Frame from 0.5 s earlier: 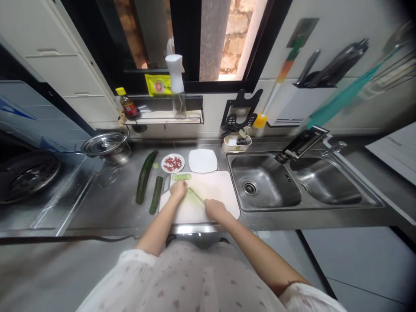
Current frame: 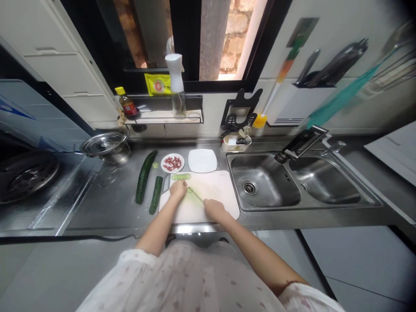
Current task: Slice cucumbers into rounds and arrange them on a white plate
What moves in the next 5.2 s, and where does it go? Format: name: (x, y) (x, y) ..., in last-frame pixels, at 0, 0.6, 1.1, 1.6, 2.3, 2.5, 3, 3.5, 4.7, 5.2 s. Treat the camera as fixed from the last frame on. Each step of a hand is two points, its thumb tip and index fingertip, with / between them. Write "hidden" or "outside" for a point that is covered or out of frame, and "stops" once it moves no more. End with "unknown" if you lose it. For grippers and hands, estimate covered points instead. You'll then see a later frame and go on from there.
green-bladed knife: (198, 197) (198, 196) (201, 201) (204, 204) stops
round cucumber slice: (188, 190) (188, 190) (190, 191) (191, 190) (177, 186) (177, 185) hidden hidden hidden hidden
round cucumber slice: hidden hidden hidden hidden hidden hidden hidden (188, 176) (191, 192) (191, 192)
left hand: (186, 187)/(185, 186) (186, 187)/(185, 186) (186, 187)/(187, 188) (187, 188)/(188, 188) (173, 187)/(174, 186) (173, 188)/(175, 187) (178, 184)/(180, 182) (188, 177)/(187, 176) (186, 188)/(189, 186) (186, 188)/(188, 187)
right hand: (208, 206)/(205, 206) (208, 207)/(205, 207) (212, 215)/(209, 213) stops

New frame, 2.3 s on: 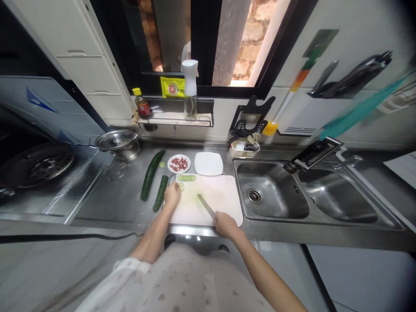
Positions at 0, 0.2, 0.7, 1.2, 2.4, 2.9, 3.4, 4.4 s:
round cucumber slice: hidden hidden hidden (193, 178) (195, 194) stops
left hand: (177, 187)/(179, 186) (178, 188)/(179, 188) (183, 185)/(184, 183) (193, 179)/(192, 177) (191, 190)/(193, 188) stops

